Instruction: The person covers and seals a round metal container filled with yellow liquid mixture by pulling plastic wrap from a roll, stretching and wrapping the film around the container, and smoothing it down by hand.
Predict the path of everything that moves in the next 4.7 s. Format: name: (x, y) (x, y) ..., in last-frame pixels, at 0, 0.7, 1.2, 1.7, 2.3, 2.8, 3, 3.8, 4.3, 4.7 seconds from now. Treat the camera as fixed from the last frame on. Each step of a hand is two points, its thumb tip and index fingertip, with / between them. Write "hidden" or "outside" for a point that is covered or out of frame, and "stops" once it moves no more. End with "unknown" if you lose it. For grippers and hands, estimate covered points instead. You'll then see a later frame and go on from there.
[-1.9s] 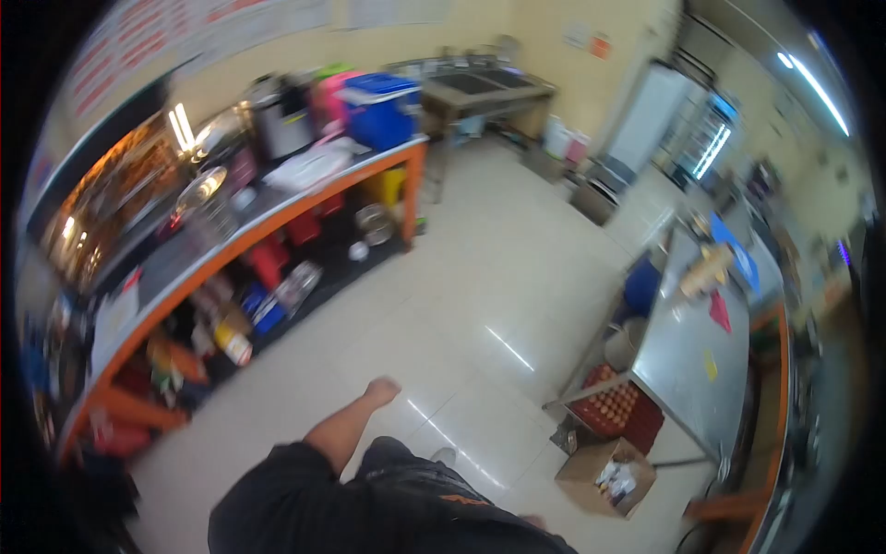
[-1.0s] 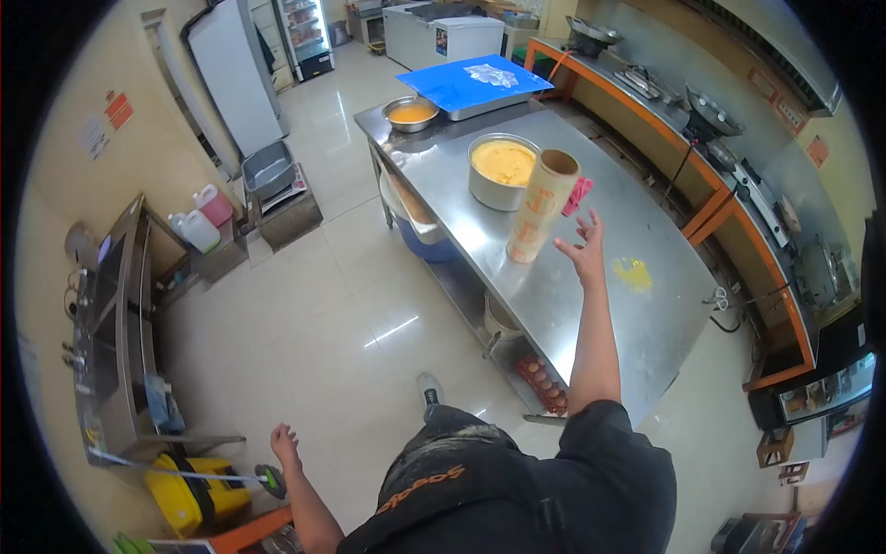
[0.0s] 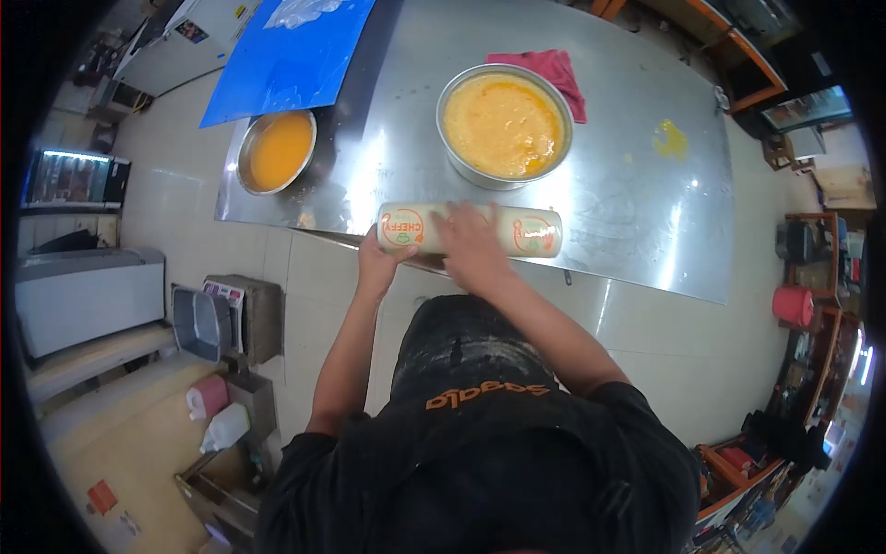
plastic wrap roll with orange logos: (471, 230) (467, 231) (471, 230) (472, 214) (473, 213) (472, 209) (472, 210) (476, 210) (539, 250) (458, 240)
left hand: (416, 249)/(402, 227) (419, 212)/(397, 181) (424, 241)/(419, 212) (420, 229)/(419, 213) (418, 225)/(415, 218) (420, 221)/(415, 213) (419, 220)/(414, 213) (423, 213)/(416, 188) (439, 263)/(431, 213) (418, 238)/(429, 217)
right hand: (451, 249)/(447, 213) (555, 221)/(562, 215) (505, 261)/(508, 232) (520, 237)/(519, 217) (526, 232)/(528, 227) (529, 227)/(530, 214) (528, 229)/(531, 214) (551, 219)/(553, 206) (582, 264)/(588, 264) (360, 239)/(363, 200)

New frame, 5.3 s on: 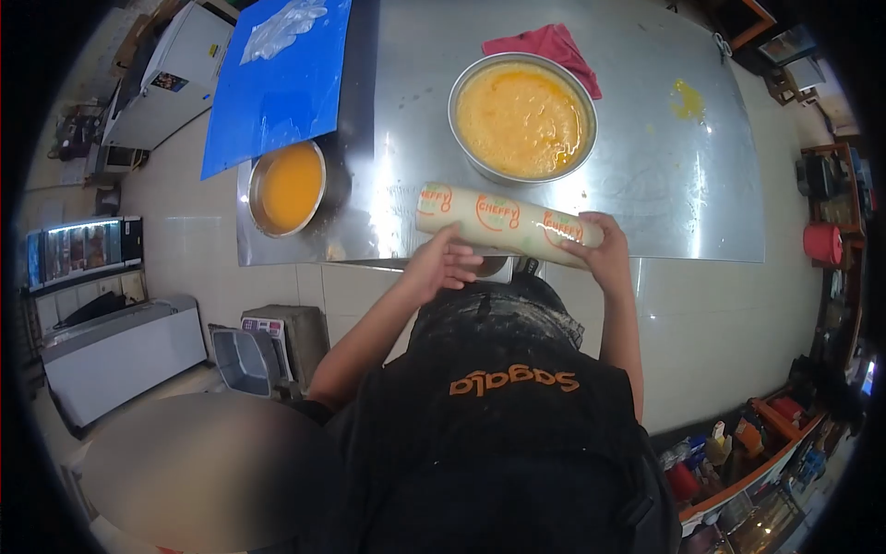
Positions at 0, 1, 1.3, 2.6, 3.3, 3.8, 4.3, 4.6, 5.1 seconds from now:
plastic wrap roll with orange logos: (507, 223) (523, 239) (530, 241) (500, 234) stops
left hand: (459, 229)/(466, 243) (470, 249)/(455, 221) (463, 251)/(455, 231) (449, 257)/(444, 223) (451, 235)/(451, 228) (455, 233)/(453, 221) (455, 236)/(454, 230) (453, 233)/(452, 221) (458, 237)/(458, 229)
right hand: (561, 250)/(583, 217) (564, 264)/(581, 232) (517, 270)/(522, 241) (471, 252)/(469, 228) (473, 236)/(471, 228) (475, 226)/(474, 218) (477, 233)/(470, 226) (475, 230)/(471, 218) (482, 230)/(475, 224)

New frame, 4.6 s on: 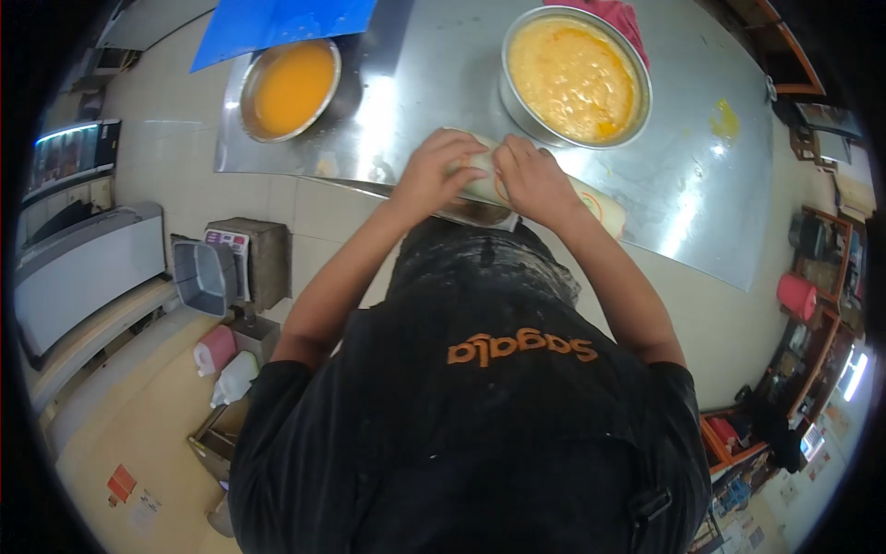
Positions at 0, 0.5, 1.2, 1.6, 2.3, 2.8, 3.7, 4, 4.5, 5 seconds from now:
plastic wrap roll with orange logos: (534, 184) (532, 185) (521, 188) (522, 182) (526, 185) (527, 187) (531, 187) (530, 186) (528, 198) (530, 204)
left hand: (482, 172)/(484, 159) (485, 178)/(487, 170) (483, 178)/(481, 165) (483, 179)/(485, 165) (483, 196)/(482, 177) (482, 196)/(478, 167) (480, 186)/(482, 162) (476, 178)/(476, 172) (460, 194)/(465, 190) (460, 199)/(453, 191)
right hand: (502, 175)/(502, 162) (514, 178)/(508, 169) (512, 181)/(508, 166) (521, 193)/(513, 178) (510, 203)/(502, 175) (503, 195)/(498, 178) (495, 175)/(500, 166) (493, 181)/(495, 173) (518, 208)/(522, 200) (534, 218)/(541, 204)

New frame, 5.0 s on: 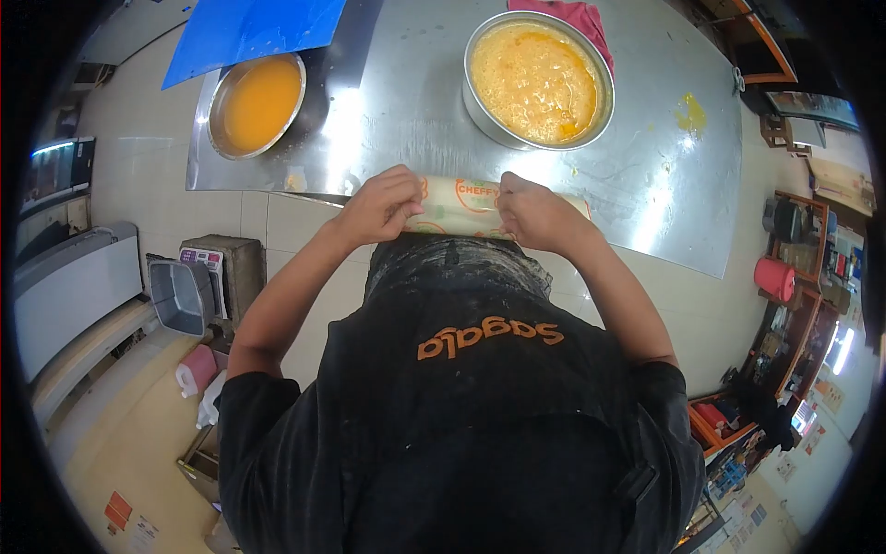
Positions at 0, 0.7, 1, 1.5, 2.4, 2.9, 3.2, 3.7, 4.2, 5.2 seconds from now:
plastic wrap roll with orange logos: (494, 209) (480, 212) (481, 216) (482, 212) (479, 220) (475, 218) (471, 217) (469, 220) (473, 218) (450, 190)
left hand: (425, 209)/(417, 201) (415, 207)/(414, 199) (415, 237)/(420, 207) (416, 216)/(440, 175) (420, 219)/(445, 176) (424, 214)/(451, 172) (424, 208)/(451, 171) (425, 208)/(455, 170) (425, 209)/(455, 170) (417, 182)/(417, 181)
right hand: (499, 223)/(506, 208) (542, 235)/(544, 226) (559, 248)/(558, 242) (566, 261)/(565, 252) (571, 270)/(576, 268) (572, 263)/(573, 264) (566, 254)/(570, 254) (569, 269)/(572, 268) (562, 296)/(563, 296) (593, 190)/(582, 194)

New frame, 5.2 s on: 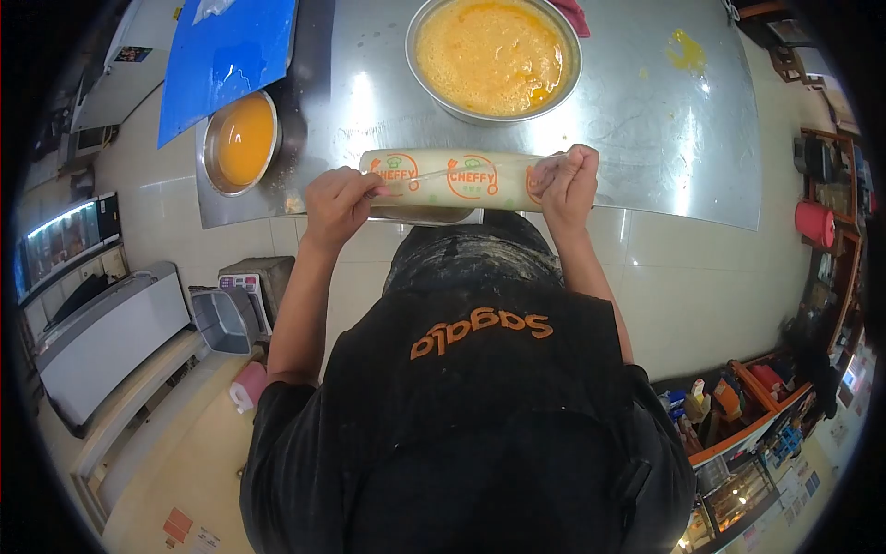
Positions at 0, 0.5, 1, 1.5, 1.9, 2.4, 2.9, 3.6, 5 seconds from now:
plastic wrap roll with orange logos: (457, 179) (468, 202) (490, 181) (481, 184) (488, 160) stops
left hand: (380, 186)/(377, 185) (325, 178)/(315, 184) (279, 183)/(250, 188) unknown
right hand: (570, 154)/(560, 161) (635, 183)/(621, 184) (742, 225)/(724, 207) unknown

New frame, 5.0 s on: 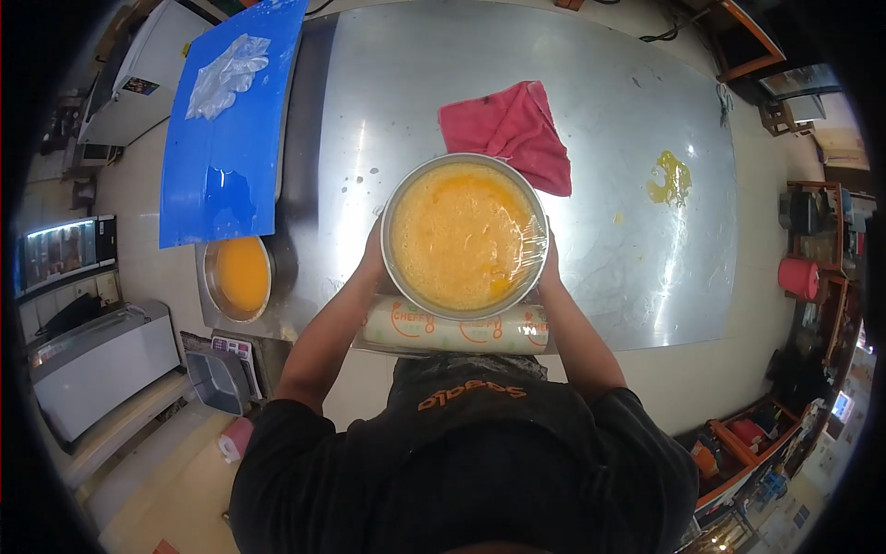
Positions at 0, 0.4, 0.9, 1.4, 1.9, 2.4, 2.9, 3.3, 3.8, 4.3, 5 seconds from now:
plastic wrap roll with orange logos: (457, 330) (457, 330) (457, 330) (457, 330) (457, 330) (457, 330) (457, 330) (467, 214) (469, 209) (468, 174) (450, 166)
round metal container of yellow mixture: (464, 237) (463, 235) (487, 150) (488, 211) (418, 344) (412, 319) (420, 304) stops
left hand: (393, 206)/(413, 204) (377, 206)/(410, 202) (332, 81)/(367, 77) (265, 95)/(330, 88) (333, 294)/(362, 299) (343, 266)/(378, 267) (354, 228)/(374, 230) (381, 206)/(421, 222) (383, 211)/(372, 205) (384, 117)/(382, 131) (472, 258)/(472, 225)
right hand: (540, 217)/(521, 209) (538, 222)/(521, 206) (629, 150)/(606, 129) (676, 194)/(644, 163) (510, 342)/(496, 322) (490, 319)/(476, 301) (538, 288)/(523, 276) (506, 260)/(476, 252) (537, 268)/(541, 272) (560, 166)/(540, 175) (532, 176)/(526, 165)

